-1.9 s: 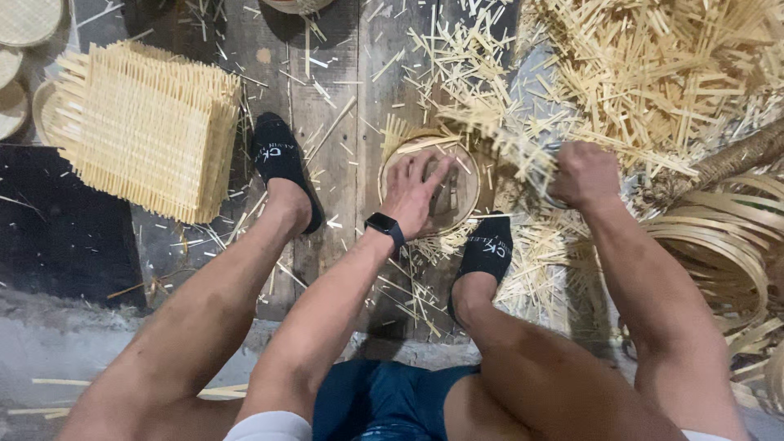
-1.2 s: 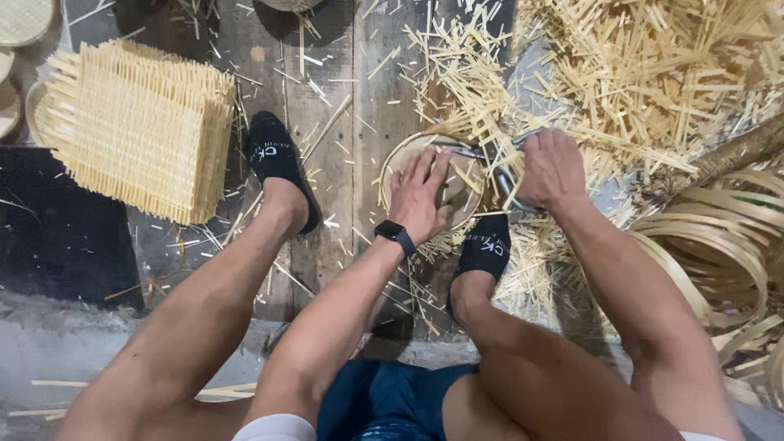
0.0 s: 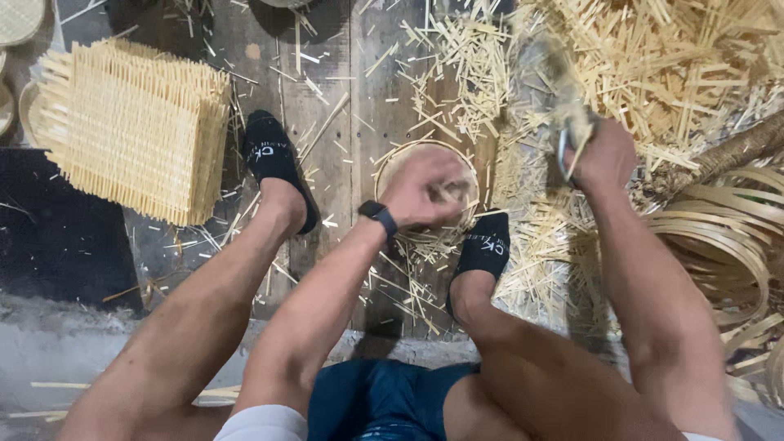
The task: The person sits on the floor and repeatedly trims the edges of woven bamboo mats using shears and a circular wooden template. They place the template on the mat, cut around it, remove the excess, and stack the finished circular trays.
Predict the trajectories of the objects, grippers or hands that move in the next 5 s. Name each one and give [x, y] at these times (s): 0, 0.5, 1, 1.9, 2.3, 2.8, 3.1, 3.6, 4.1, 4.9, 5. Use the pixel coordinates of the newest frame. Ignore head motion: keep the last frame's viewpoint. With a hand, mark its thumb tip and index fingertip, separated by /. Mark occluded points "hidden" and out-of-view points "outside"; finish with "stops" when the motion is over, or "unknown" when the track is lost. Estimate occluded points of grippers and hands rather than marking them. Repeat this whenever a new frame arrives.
metal shears: [567, 110] [594, 123] stops
round wooden template: [426, 189] [426, 189] [426, 189] [442, 179] [471, 185] [568, 162] [566, 174] [567, 168] [570, 167] [427, 127] [427, 127]
round woven bamboo tray: [425, 191] [450, 193] [446, 193] [440, 176] [460, 159] [396, 149] [404, 133] outside outside outside outside
square woven bamboo mat: [129, 129] [129, 129] [129, 129] [129, 129] [129, 129] [129, 129] [129, 129] [129, 129] [129, 129] [117, 102] [123, 104]
left hand: [459, 205]/[463, 170] [451, 141]/[442, 139] [406, 141]/[397, 136] [410, 198]/[415, 196] [444, 180]/[437, 152] [390, 148]/[367, 128] [397, 209]/[411, 179] outside outside [202, 140]/[144, 114] [197, 151]/[168, 147]
right hand: [563, 146]/[584, 131] [487, 176]/[491, 178] [483, 193]/[488, 197] [475, 193]/[476, 202] [452, 184]/[484, 150] [543, 174]/[604, 145] [545, 182]/[598, 160] [548, 183]/[603, 154] [551, 173]/[612, 147] [464, 184]/[466, 180] [466, 186]/[467, 183]

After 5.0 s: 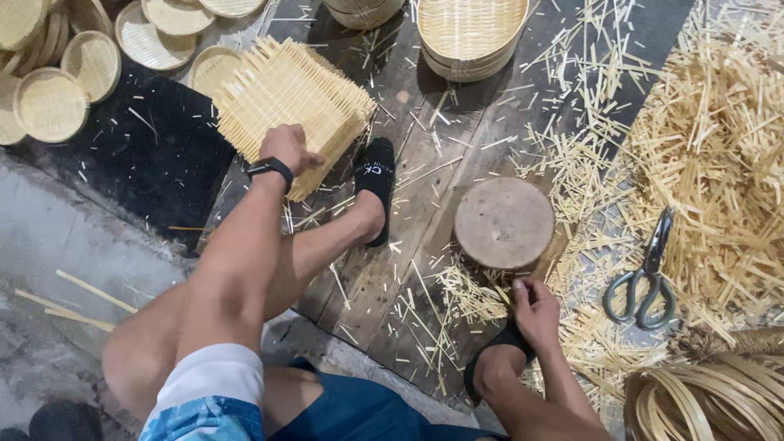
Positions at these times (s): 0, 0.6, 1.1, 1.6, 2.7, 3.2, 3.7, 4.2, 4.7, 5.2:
square woven bamboo mat: [292, 108] [513, 230] [501, 236] [512, 238] stops
thin bamboo hoop: hidden hidden hidden hidden outside [586, 266] [537, 265] [517, 238] [501, 234] [502, 232]
left hand: [319, 162]/[298, 149] [477, 291]/[498, 275] [446, 226]/[445, 215] [397, 185]/[384, 169] [582, 228]/[593, 237] [521, 185]/[520, 210] [505, 184]/[486, 204] [475, 195]/[474, 193] [456, 214]/[455, 203] [461, 211]/[457, 200]
right hand: [518, 285]/[518, 283] [551, 254]/[550, 248] [534, 258]/[544, 253] outside outside [697, 229]/[677, 271] [636, 226]/[632, 269] [586, 247]/[589, 241] [555, 251]/[561, 247] [558, 244]/[563, 242]

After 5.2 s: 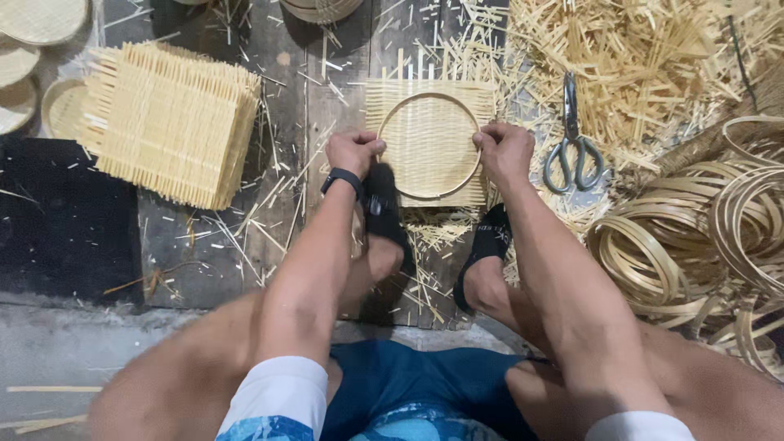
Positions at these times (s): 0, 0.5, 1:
square woven bamboo mat: [429, 141] [429, 141] [451, 133]
thin bamboo hoop: [428, 146] [432, 148] [444, 151]
left hand: [383, 142]/[375, 134] [386, 143]/[378, 138] [428, 109]/[429, 102]
right hand: [480, 136]/[483, 132] [479, 135]/[485, 132] [406, 202]/[405, 154]

